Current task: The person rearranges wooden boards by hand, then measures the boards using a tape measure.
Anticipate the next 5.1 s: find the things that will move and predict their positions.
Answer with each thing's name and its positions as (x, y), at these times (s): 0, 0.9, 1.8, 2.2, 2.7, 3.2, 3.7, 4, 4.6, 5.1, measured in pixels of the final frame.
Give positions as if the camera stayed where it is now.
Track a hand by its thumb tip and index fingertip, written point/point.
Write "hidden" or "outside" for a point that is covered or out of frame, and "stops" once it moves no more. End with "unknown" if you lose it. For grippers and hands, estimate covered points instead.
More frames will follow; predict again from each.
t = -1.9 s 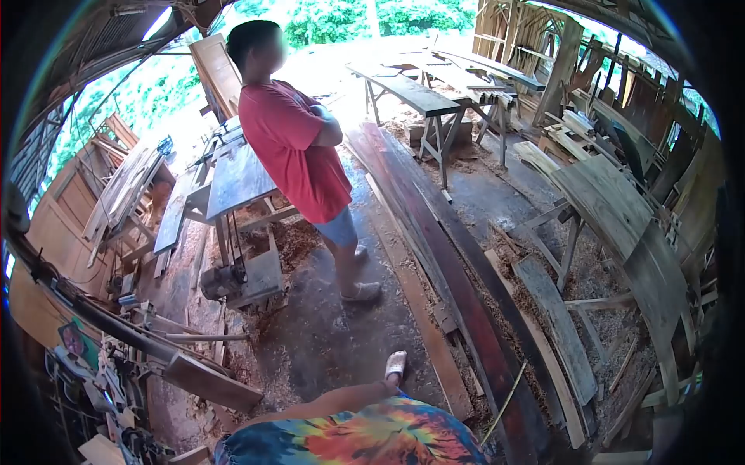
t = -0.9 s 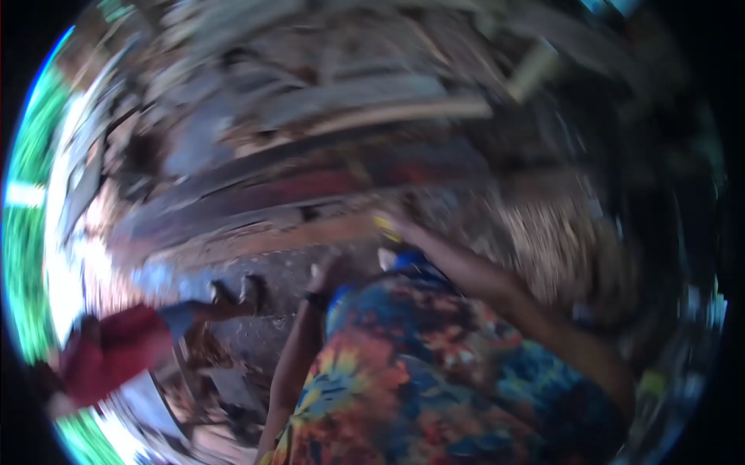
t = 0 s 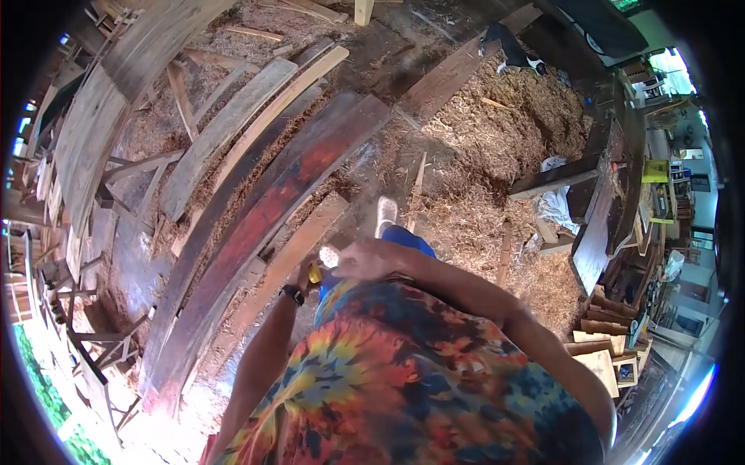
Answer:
yellow tape measure: (314, 274) (375, 214) (436, 120) (457, 89) hidden hidden hidden hidden (462, 40) (468, 42)
left hand: (312, 253)/(321, 263) (389, 195)/(386, 199) (397, 116)/(392, 122) (446, 87)/(447, 92) (470, 43)/(476, 50) (464, 47)/(470, 56) (460, 39)/(467, 47) (458, 34)/(464, 39) (456, 36)/(462, 39) (462, 39)/(467, 41)
right hand: (338, 272)/(355, 274) (467, 116)/(462, 118) (445, 25)/(447, 29) (365, 28)/(367, 27) (376, 59)/(373, 58) (384, 62)/(383, 58) (383, 64)/(380, 61) (382, 55)/(385, 51) (379, 55)/(378, 54) (390, 59)/(389, 57)

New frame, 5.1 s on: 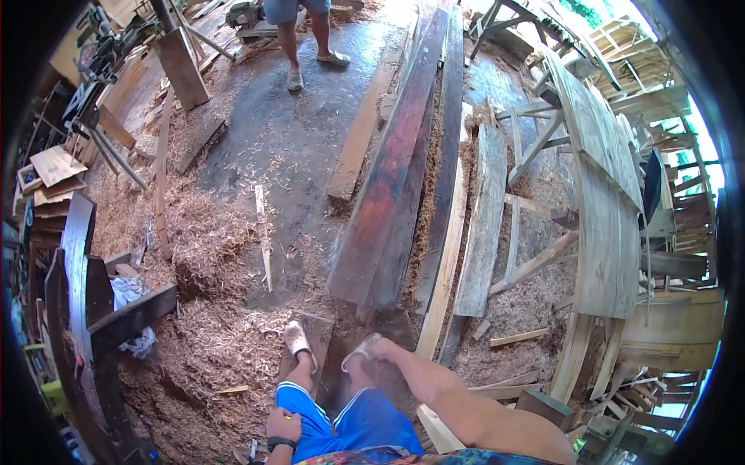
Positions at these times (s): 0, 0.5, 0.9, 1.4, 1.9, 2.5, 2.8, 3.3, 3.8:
yellow tape measure: (286, 417) (287, 418) (285, 419) (289, 416) (292, 414) (302, 408) (302, 410) (308, 410) (312, 407)
left hand: (295, 417)/(289, 418) (295, 417)/(289, 419) (295, 416)/(289, 419) (299, 416)/(292, 419) (304, 413)/(296, 416) (312, 410)/(302, 411) (314, 411)/(304, 411) (323, 411)/(311, 410) (327, 409)/(314, 409)
right hand: (365, 352)/(368, 355) (342, 323)/(378, 309) (343, 310)/(382, 305) (356, 322)/(390, 319) (370, 322)/(405, 319) (383, 347)/(390, 343) (390, 358)/(392, 359) (392, 351)/(394, 354) (396, 355)/(400, 359)

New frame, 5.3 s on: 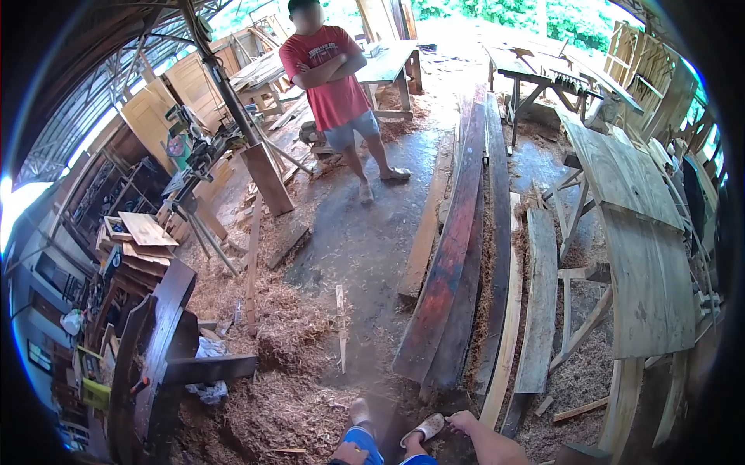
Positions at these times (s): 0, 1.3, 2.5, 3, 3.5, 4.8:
right hand: (444, 419)/(447, 422) (438, 420)/(440, 424) (440, 414)/(447, 399) (428, 390)/(442, 370) (432, 425)/(433, 423) (442, 421)/(442, 422)

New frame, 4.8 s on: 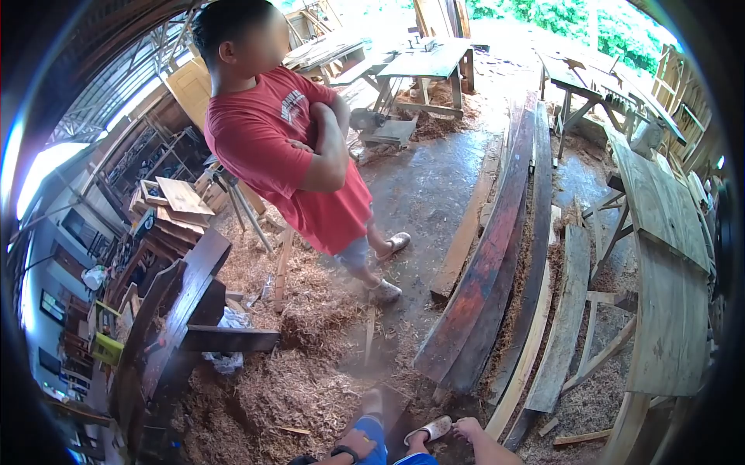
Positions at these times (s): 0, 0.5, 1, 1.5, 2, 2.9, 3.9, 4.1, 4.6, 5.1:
yellow tape measure: hidden hidden hidden (362, 441) (364, 440) (377, 437) (335, 327) (352, 322) (389, 272) (447, 237)
left hand: (376, 442)/(367, 440) (373, 443)/(365, 440) (374, 442)/(364, 435) (372, 444)/(363, 441) (373, 442)/(365, 439) (393, 434)/(391, 404) (336, 330)/(338, 330) (353, 329)/(359, 330) (391, 272)/(393, 276) (449, 238)/(447, 242)
right hand: (452, 424)/(451, 426) (449, 425)/(449, 427) (453, 429)/(454, 427) (451, 432)/(452, 431) (429, 429)/(428, 426) (389, 432)/(384, 425) (465, 391)/(471, 386) (493, 395)/(499, 393) (465, 293)/(466, 296) (460, 241)/(457, 245)

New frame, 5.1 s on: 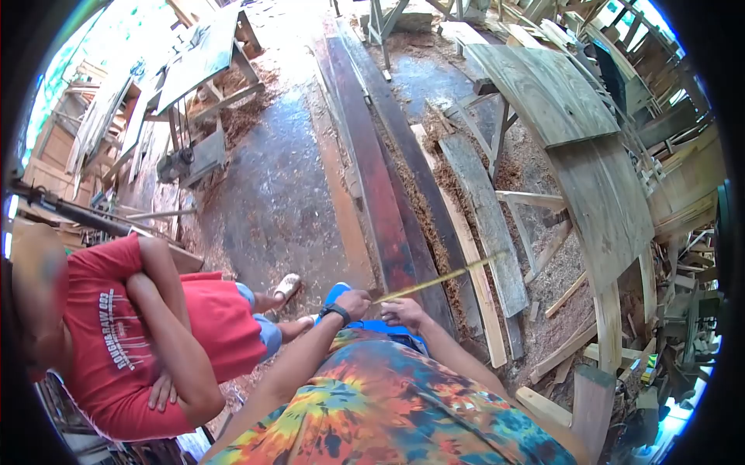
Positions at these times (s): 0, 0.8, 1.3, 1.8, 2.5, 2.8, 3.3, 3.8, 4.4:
yellow tape measure: (365, 303) (333, 168) (339, 148) (356, 167) (326, 132) (303, 109) (282, 30) (278, 8) outside
left hand: (368, 302)/(367, 301) (334, 167)/(331, 168) (339, 154)/(340, 154) (356, 175)/(359, 176) (328, 133)/(329, 131) (302, 106)/(301, 107) (281, 32)/(281, 32) (279, 8)/(279, 8) outside
right hand: (384, 305)/(382, 306) (427, 323)/(424, 316) (354, 260)/(350, 258) (276, 259)/(275, 257) (280, 242)/(279, 241) (279, 229)/(277, 230) (290, 144)/(292, 148) (296, 109)/(297, 114) (308, 49)/(309, 53)

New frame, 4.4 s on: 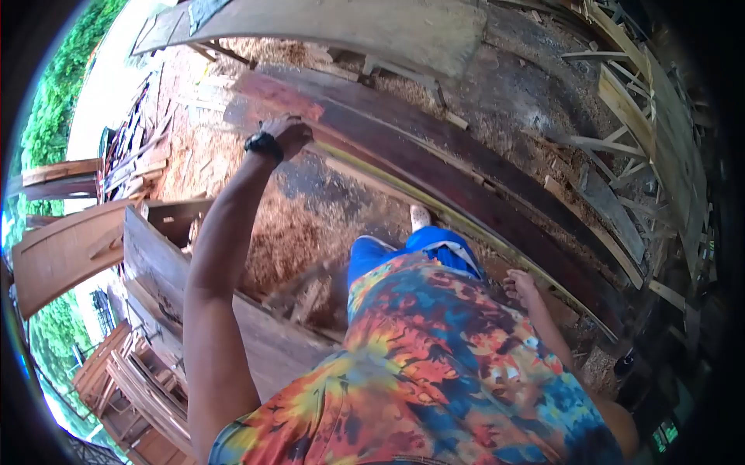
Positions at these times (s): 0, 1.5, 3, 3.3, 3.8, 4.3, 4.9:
yellow tape measure: (303, 138) (278, 102) (316, 111) stops
left hand: (310, 139)/(307, 138) (280, 103)/(281, 102) (316, 116)/(322, 112) (316, 117)/(320, 115) (314, 115)/(314, 111) stops
right hand: (509, 272)/(506, 271) (264, 251)/(269, 253) (368, 153)/(375, 163) (370, 150)/(377, 160) (371, 151)/(378, 158) (378, 154)/(385, 163) (372, 146)/(378, 152)

